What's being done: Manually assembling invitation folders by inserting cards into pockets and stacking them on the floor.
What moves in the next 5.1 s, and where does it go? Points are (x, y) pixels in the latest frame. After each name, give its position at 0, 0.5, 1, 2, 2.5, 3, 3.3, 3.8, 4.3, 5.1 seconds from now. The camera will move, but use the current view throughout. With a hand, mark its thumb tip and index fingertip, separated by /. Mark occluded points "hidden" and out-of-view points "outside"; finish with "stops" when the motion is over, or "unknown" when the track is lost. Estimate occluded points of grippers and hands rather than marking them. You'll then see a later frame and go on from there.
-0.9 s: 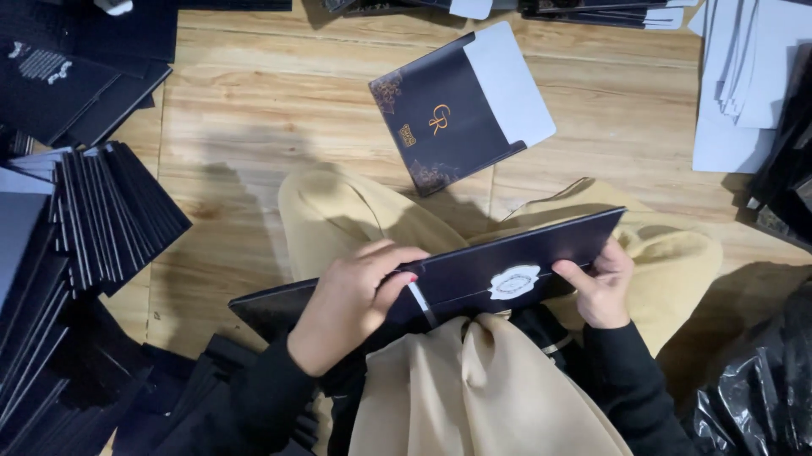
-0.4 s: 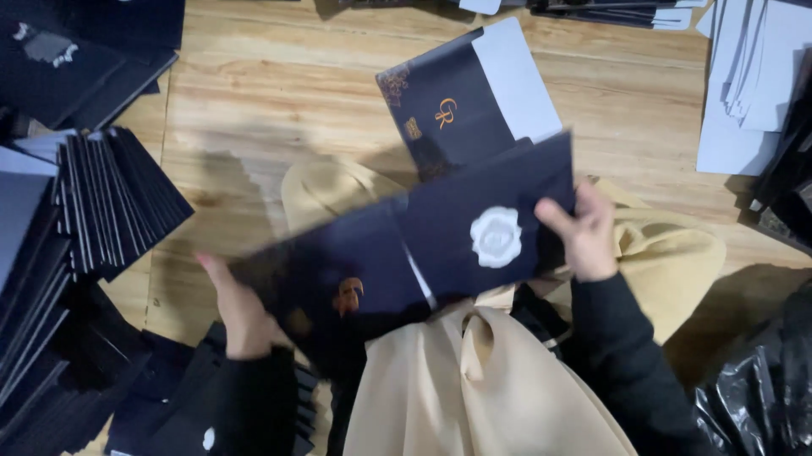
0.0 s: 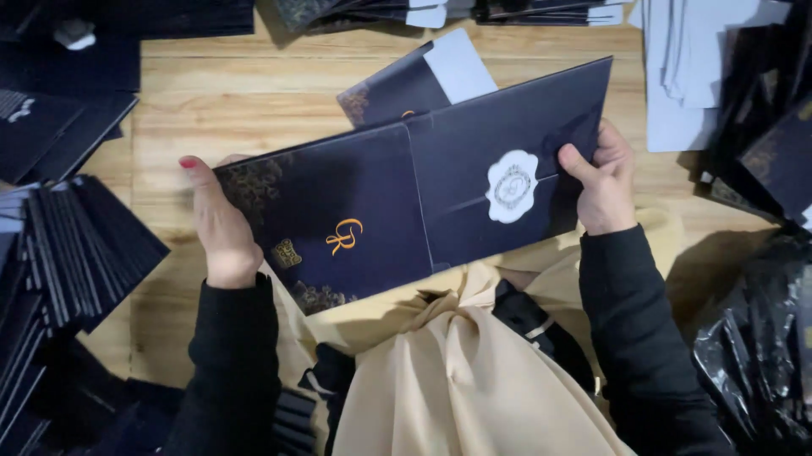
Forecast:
navy invitation card with white seal: (507, 171) (508, 165) (494, 203) (532, 183) (486, 173) (471, 176) (436, 201) hidden hidden hidden
navy GR envelope: (327, 222) (335, 227) (360, 263) (392, 203) (399, 239) (395, 248) (397, 257) (380, 243) (340, 48) outside
navy GR envelope: (412, 86) (412, 86) (412, 86) (412, 86) (412, 86) (412, 86) (412, 86) (412, 86) (412, 86) (415, 113)
left hand: (187, 141)/(214, 161) (194, 146)/(229, 184) (240, 171)/(278, 176) (343, 217)/(359, 217) (416, 193)/(454, 171) (414, 213)/(418, 192) (412, 224)/(409, 211) (383, 213)/(374, 209) outside (358, 60)/(338, 63)
right hand: (555, 144)/(569, 132) (558, 134)/(579, 106) (536, 163)/(544, 141) (604, 152)/(630, 125) (529, 123)/(540, 85) (504, 128)/(520, 108) (457, 184)/(455, 178) (450, 196)/(469, 171) (422, 9)/(443, 5) (483, 151)/(496, 133)

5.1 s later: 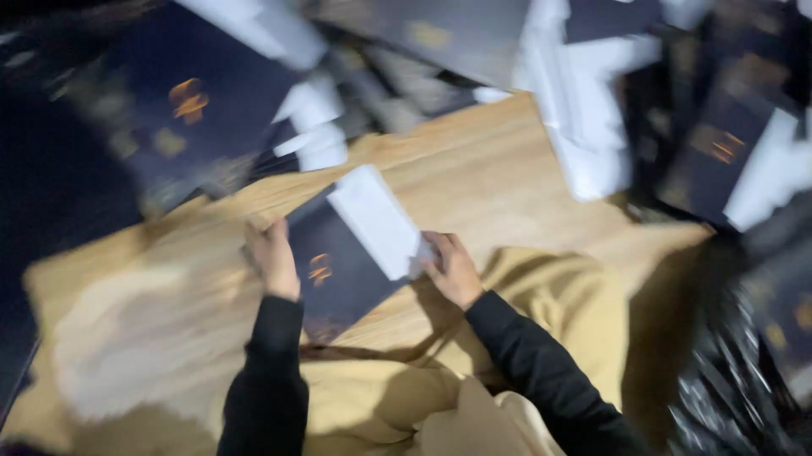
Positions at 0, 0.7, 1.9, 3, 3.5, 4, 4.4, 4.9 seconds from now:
navy GR envelope: (345, 253) (321, 248) (284, 238) stops
bunch of navy envelopes with white flaps: hidden outside outside (417, 319) (404, 331) (402, 284) (378, 282) (445, 308)
few navy GR envelopes: hidden hidden hidden hidden hidden (696, 169) (786, 222) (572, 240)
left hand: (267, 217)/(248, 217) (385, 270)/(363, 240) (767, 328)/(714, 315) (338, 336)/(355, 318) (364, 346)/(381, 326) (330, 342)/(335, 328) (299, 346)/(307, 322) (360, 322)/(369, 310)
right hand: (426, 257)/(432, 233) (722, 325)/outside (741, 377)/(784, 346) (554, 408)/(533, 390) outside/(486, 395) (719, 270)/(795, 254) (795, 300)/outside (605, 330)/(583, 336)

